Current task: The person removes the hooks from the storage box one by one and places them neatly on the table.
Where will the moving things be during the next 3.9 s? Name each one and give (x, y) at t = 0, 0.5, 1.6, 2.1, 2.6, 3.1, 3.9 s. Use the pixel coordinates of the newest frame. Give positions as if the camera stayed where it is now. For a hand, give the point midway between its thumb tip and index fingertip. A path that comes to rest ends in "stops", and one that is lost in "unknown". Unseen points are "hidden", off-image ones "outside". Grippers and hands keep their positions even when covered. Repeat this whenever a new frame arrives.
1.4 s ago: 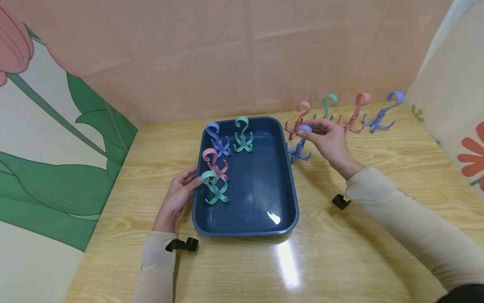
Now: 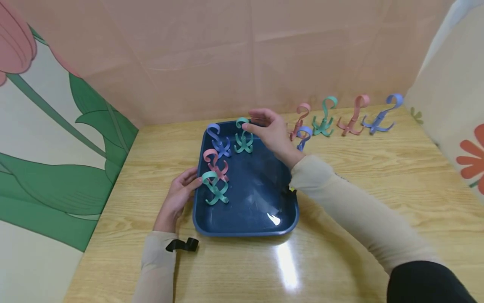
green plastic hook: (244, 138) (243, 138) (244, 138) (244, 139) (243, 140) (249, 147) (280, 160)
right hand: (256, 118) (253, 121) (252, 123) (251, 123) (250, 122) (260, 129) (298, 142)

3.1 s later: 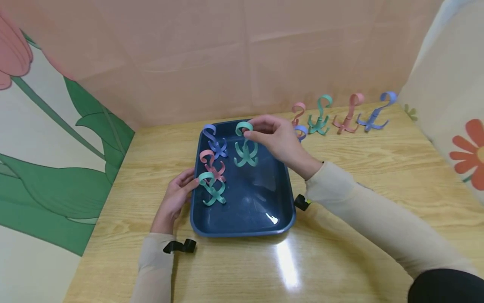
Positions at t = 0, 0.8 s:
green plastic hook: (245, 147) (275, 159)
right hand: (255, 129) (293, 141)

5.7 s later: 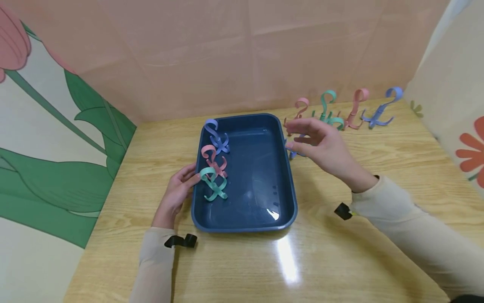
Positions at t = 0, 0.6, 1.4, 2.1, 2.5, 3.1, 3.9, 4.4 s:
green plastic hook: (214, 185) (214, 185) (214, 185) (215, 185) (215, 185) (216, 186) (231, 172) (265, 165)
right hand: (299, 136) (249, 160) (211, 165) (213, 172) (215, 174) (215, 173) (235, 156) (277, 147)

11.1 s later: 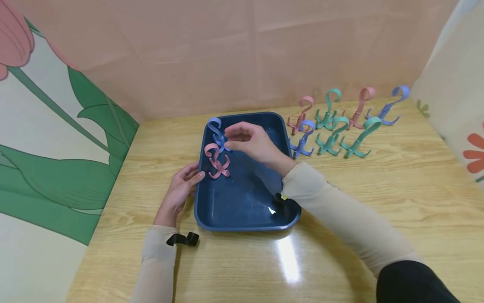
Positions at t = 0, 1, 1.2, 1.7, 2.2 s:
pink plastic hook: (217, 162) (218, 164) (219, 164) (223, 161) (246, 154)
right hand: (235, 138) (221, 149) (221, 150) (227, 146) (254, 137)

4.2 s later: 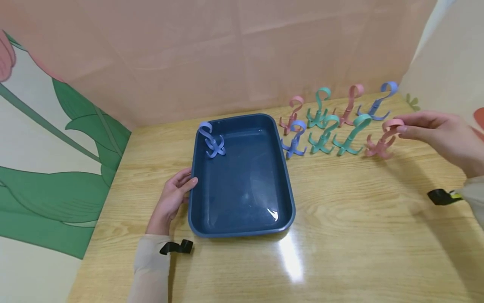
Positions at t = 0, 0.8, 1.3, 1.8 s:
right hand: (408, 127) (410, 118) (429, 104) (398, 88)

